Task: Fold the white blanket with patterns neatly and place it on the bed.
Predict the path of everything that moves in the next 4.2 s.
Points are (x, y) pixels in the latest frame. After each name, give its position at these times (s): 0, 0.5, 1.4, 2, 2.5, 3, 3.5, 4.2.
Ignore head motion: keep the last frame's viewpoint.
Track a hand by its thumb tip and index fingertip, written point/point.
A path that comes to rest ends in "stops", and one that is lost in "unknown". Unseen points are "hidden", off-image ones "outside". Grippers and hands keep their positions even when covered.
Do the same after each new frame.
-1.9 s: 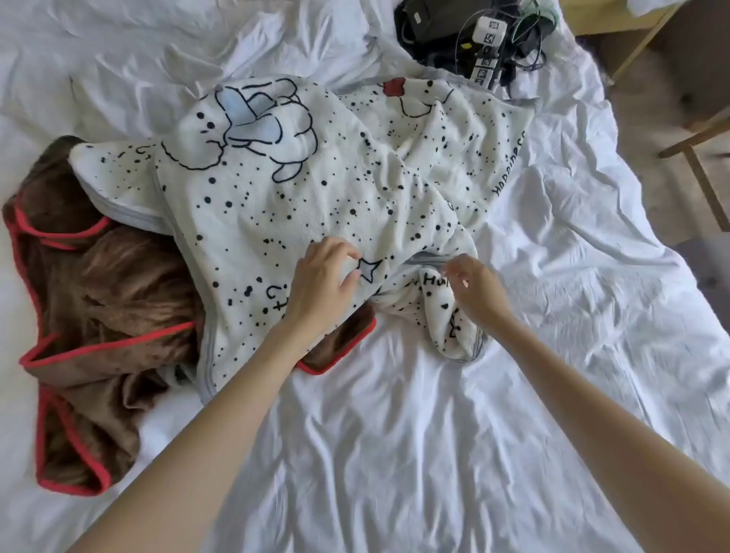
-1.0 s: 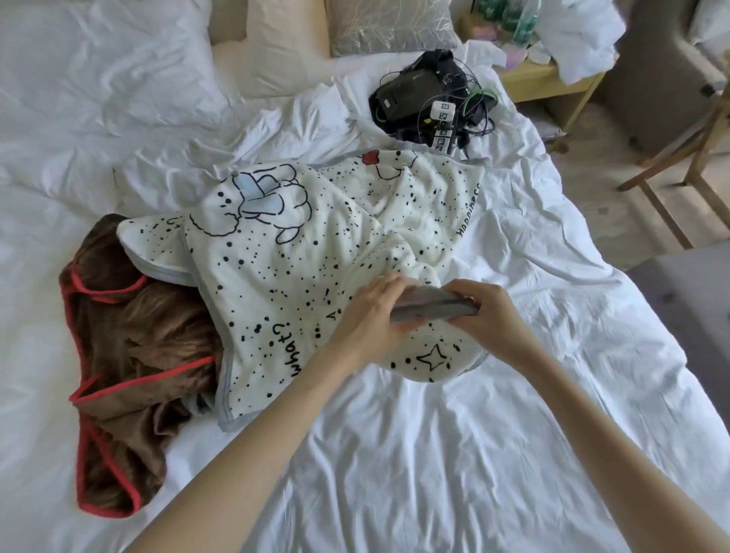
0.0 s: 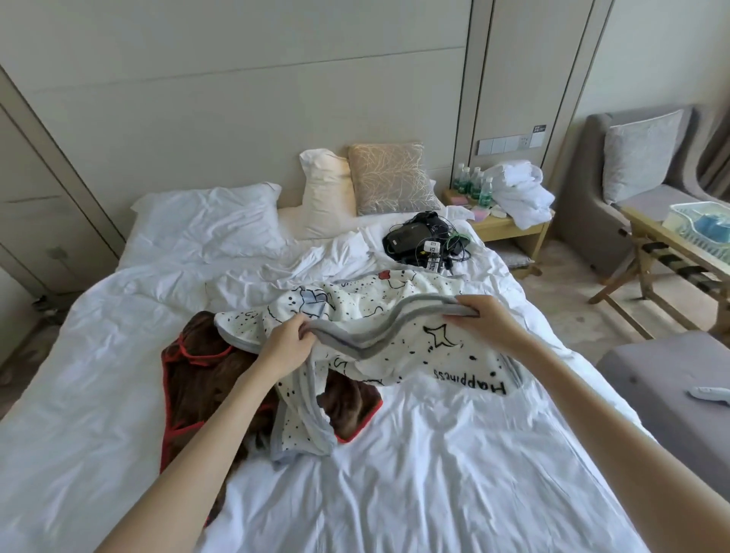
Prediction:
white patterned blanket with gray trim: (359, 336) (350, 365) (321, 362) (294, 355) (306, 356) (311, 346) (278, 348) (312, 372)
left hand: (310, 333)/(316, 332) (350, 306)/(360, 308) (260, 292)/(236, 318) (143, 285)/(148, 295) (300, 312)/(298, 308) (266, 253)/(254, 283) (169, 254)/(170, 263) (288, 272)/(291, 277)
right hand: (445, 319)/(451, 324) (405, 325)/(414, 313) (309, 340)/(304, 315) (339, 356)/(341, 364) (290, 280)/(302, 290) (328, 337)/(338, 334) (381, 304)/(385, 313) (336, 323)/(345, 324)

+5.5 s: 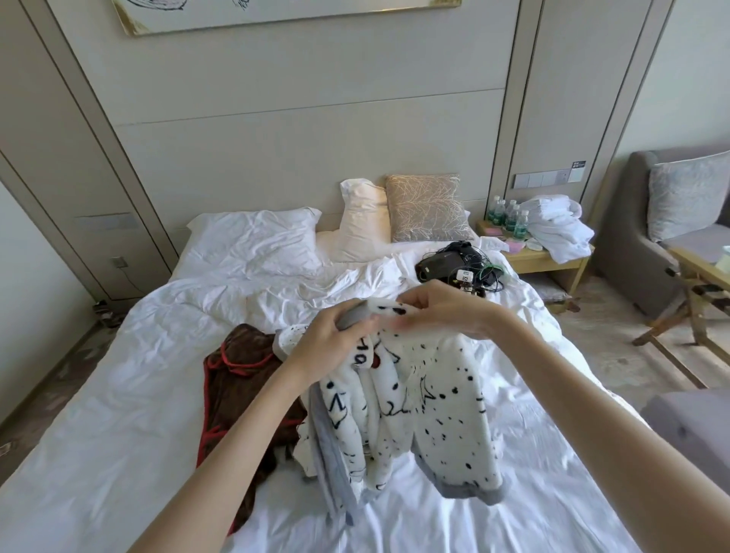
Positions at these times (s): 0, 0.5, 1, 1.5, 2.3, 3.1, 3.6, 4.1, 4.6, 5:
white patterned blanket with gray trim: (394, 399) (356, 389) (353, 420) outside outside outside outside outside outside outside
left hand: (377, 316)/(381, 313) (311, 291)/(316, 293) (297, 323)/(295, 318) outside/(298, 41) (417, 346)/(385, 327) (524, 421)/(512, 421) (483, 422)/(472, 426) (513, 447)/(510, 437) (505, 452)/(520, 444) (429, 437)/(456, 454)
right hand: (389, 325)/(409, 331) (448, 396)/(462, 411) (509, 366)/(501, 378) unknown

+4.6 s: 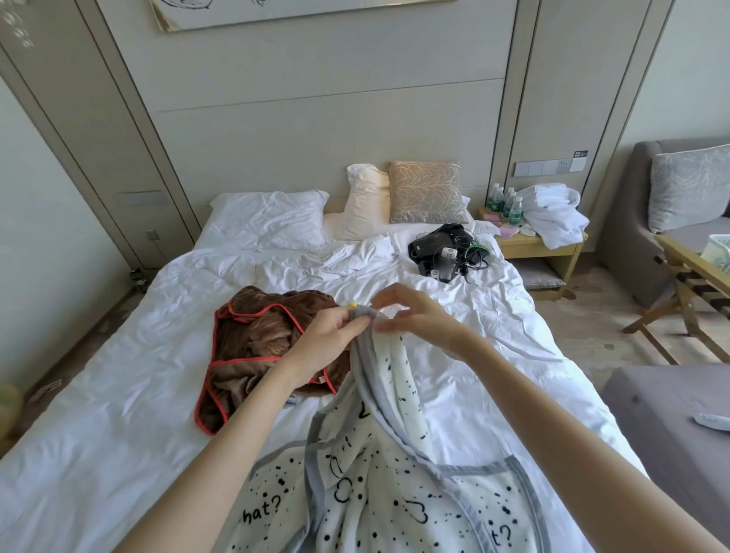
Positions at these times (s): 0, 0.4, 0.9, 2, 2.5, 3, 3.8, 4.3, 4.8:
white patterned blanket with gray trim: (376, 468) (357, 455) (332, 444) (333, 422) (330, 432) (374, 501) (378, 519) (392, 507) (393, 503)
left hand: (368, 317)/(383, 317) (318, 304)/(332, 312) (228, 300)/(230, 316) (303, 295)/(286, 287) (299, 323)/(314, 309) (257, 478)/(283, 455) (268, 487)/(261, 482) (393, 480)/(376, 433) (347, 426)/(345, 421)
right hand: (377, 327)/(374, 307) (355, 391)/(354, 363) (370, 390)/(384, 374) (395, 382)/(391, 380) (355, 377)/(347, 339) (378, 494)/(372, 464) (429, 471)/(417, 452) (409, 435)/(399, 436) (414, 416)/(412, 419)

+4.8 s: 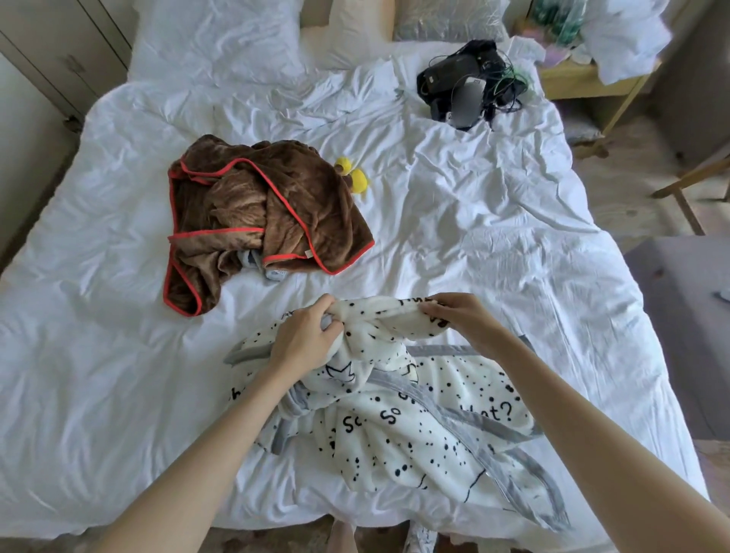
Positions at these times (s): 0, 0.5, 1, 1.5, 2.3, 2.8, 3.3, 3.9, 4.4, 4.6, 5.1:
white patterned blanket with gray trim: (394, 405) (384, 412) (375, 377) (368, 228) hidden outside (415, 318) (401, 347) (403, 341) (406, 313) (398, 296)
left hand: (337, 320)/(334, 313) (319, 320)/(317, 320) (228, 312)/(245, 253) outside unknown
right hand: (423, 307)/(420, 310) (449, 304)/(443, 297) (481, 181)/(454, 175) outside unknown

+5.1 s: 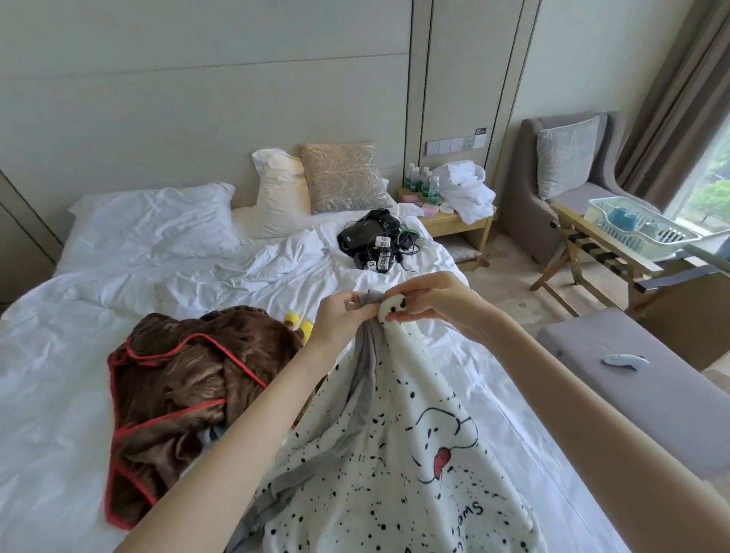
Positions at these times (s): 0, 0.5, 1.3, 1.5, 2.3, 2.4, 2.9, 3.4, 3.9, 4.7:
white patterned blanket with gray trim: (394, 456) (417, 501) (444, 397) (475, 437) (422, 484) (424, 487) (428, 524) outside outside outside
left hand: (382, 307)/(381, 300) (395, 342)/(385, 321) (235, 148)/(228, 114) (293, 247)/(311, 197) (269, 361)/(294, 319) (264, 368)/(284, 333) (257, 444)/(271, 417) (284, 467)/(297, 442) (269, 481)/(282, 455) (269, 509)/(279, 475)
right hand: (410, 312)/(388, 301) (378, 320)/(384, 312) (390, 243)/(432, 231) (416, 254)/(434, 285) (477, 373)/(477, 372) (488, 374)/(486, 375) (492, 366)/(487, 365) (508, 425)/(491, 426) (493, 443)/(474, 433) (505, 429)/(509, 429)

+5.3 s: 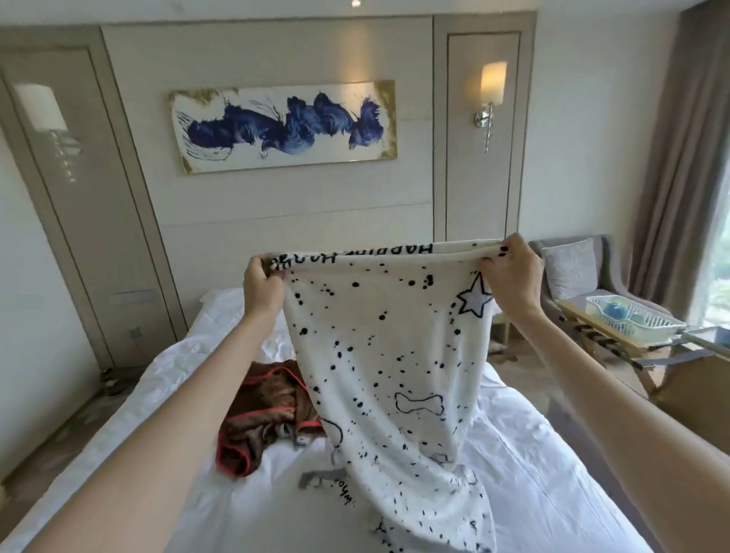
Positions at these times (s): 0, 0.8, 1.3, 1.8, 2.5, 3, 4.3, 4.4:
white patterned blanket with gray trim: (394, 410) (477, 439) (519, 518) (429, 351) (417, 375) (418, 411) (426, 455) (426, 456)
left hand: (276, 276)/(278, 258) (256, 167)/(257, 150) (338, 260)/(340, 250) (342, 235)/(343, 232) (369, 323)/(367, 323) (372, 362)/(372, 360) (381, 537)/(374, 547) (387, 551)/outside
right hand: (486, 260)/(496, 258) (707, 178)/(698, 144) (694, 287)/(694, 266) (510, 230)/(511, 219) (448, 317)/(450, 321) (441, 356)/(443, 356) (473, 546)/(477, 531) outside/(452, 551)

